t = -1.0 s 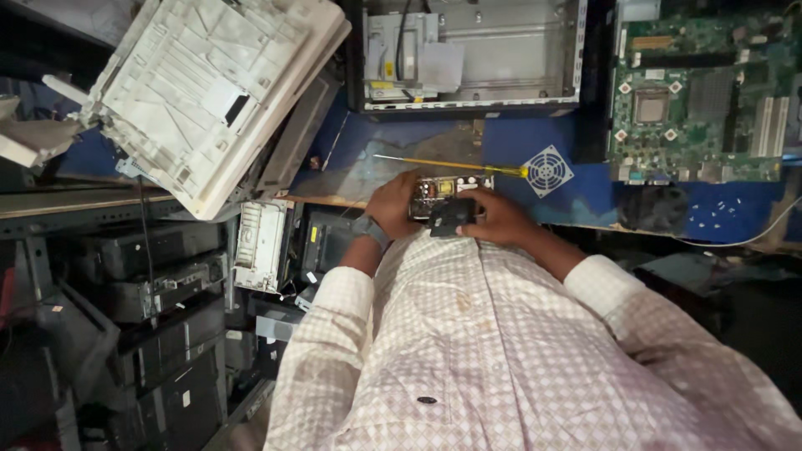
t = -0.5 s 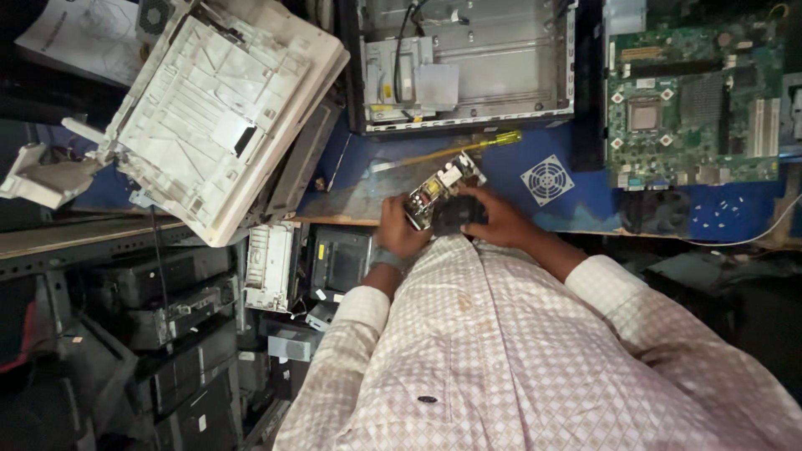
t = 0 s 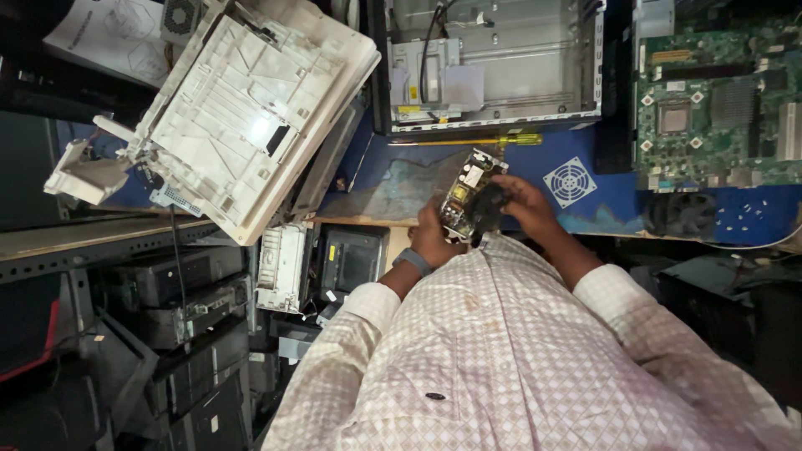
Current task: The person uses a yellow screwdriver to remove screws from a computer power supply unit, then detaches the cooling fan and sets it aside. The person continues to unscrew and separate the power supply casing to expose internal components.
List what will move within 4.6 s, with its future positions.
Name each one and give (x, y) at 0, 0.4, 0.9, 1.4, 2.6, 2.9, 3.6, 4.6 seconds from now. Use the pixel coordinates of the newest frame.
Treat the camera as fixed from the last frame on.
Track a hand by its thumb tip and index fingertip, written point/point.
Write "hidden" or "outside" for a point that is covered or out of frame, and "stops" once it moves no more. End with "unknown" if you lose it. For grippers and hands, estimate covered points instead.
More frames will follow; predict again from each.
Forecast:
small black cooling fan: (486, 205) (463, 209) (446, 205) (449, 202) hidden hidden hidden hidden
metal power supply cover with yellow label: (446, 85) (446, 85) (446, 85) (488, 84) (482, 198) (475, 198) (469, 196) (480, 195)
left hand: (467, 245)/(439, 194) (468, 244)/(446, 189) (461, 219)/(454, 192) (459, 212)/(444, 183) (454, 200)/(461, 192) (453, 195)/(463, 197) (467, 208)/(465, 208) (475, 215)/(479, 199)
right hand: (505, 209)/(495, 182) (479, 213)/(467, 183) (474, 119)/(486, 84) (524, 95)/(527, 99) (499, 136)/(503, 167) (489, 139)/(499, 165) (491, 146)/(492, 162) (491, 219)/(486, 216)

